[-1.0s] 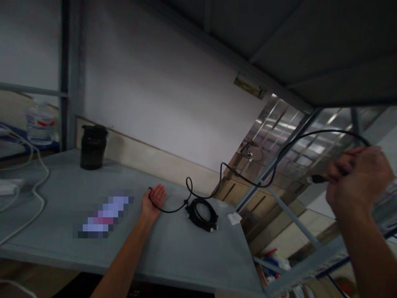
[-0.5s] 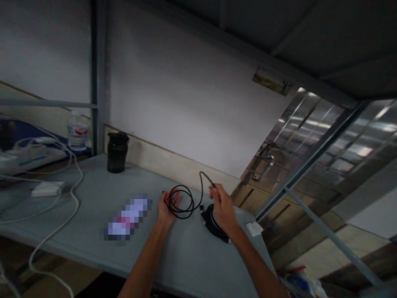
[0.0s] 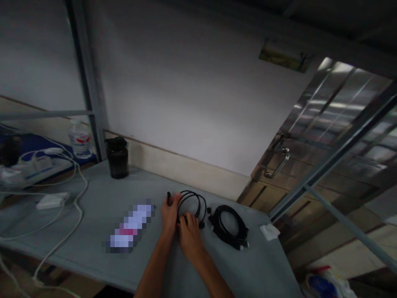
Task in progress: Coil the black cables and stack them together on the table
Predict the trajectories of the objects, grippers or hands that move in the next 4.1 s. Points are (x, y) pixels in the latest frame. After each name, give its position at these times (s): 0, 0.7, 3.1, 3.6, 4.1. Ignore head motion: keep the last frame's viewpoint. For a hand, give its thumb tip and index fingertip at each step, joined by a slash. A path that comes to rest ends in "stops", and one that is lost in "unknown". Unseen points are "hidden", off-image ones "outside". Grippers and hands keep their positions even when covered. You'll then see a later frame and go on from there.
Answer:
black cable: (192, 204) (183, 207) (190, 205) stops
black cable: hidden hidden (244, 279) (251, 261) (245, 252)
left hand: (180, 195)/(177, 194) (173, 200)/(172, 194) (256, 255)/(248, 265) (254, 209)/(247, 215) (236, 189)/(232, 193)
right hand: (181, 226)/(176, 220) (200, 233)/(195, 223) outside/(226, 291) unknown

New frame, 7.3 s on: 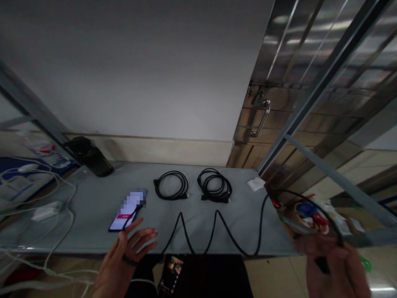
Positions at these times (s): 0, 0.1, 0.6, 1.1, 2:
black cable: (217, 223) (214, 225) (185, 228) (182, 217) (176, 180)
left hand: (127, 231)/(138, 222) (139, 230)/(150, 223) (167, 224)/(178, 224) (170, 209)/(177, 208) (166, 179)/(165, 177)
right hand: (339, 250)/(318, 245) (288, 241)/(274, 237) (182, 255)/(174, 249) (184, 250)/(177, 240) (177, 200)/(179, 197)

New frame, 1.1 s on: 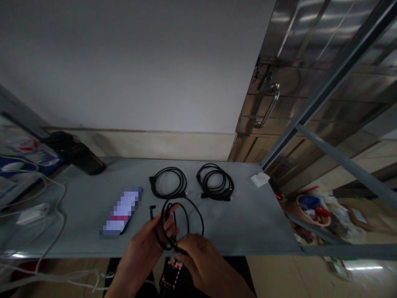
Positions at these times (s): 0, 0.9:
black cable: (179, 222) (173, 177)
left hand: (164, 215)/(173, 212) (162, 177)/(161, 175)
right hand: (182, 259)/(173, 249) (175, 199)/(177, 196)

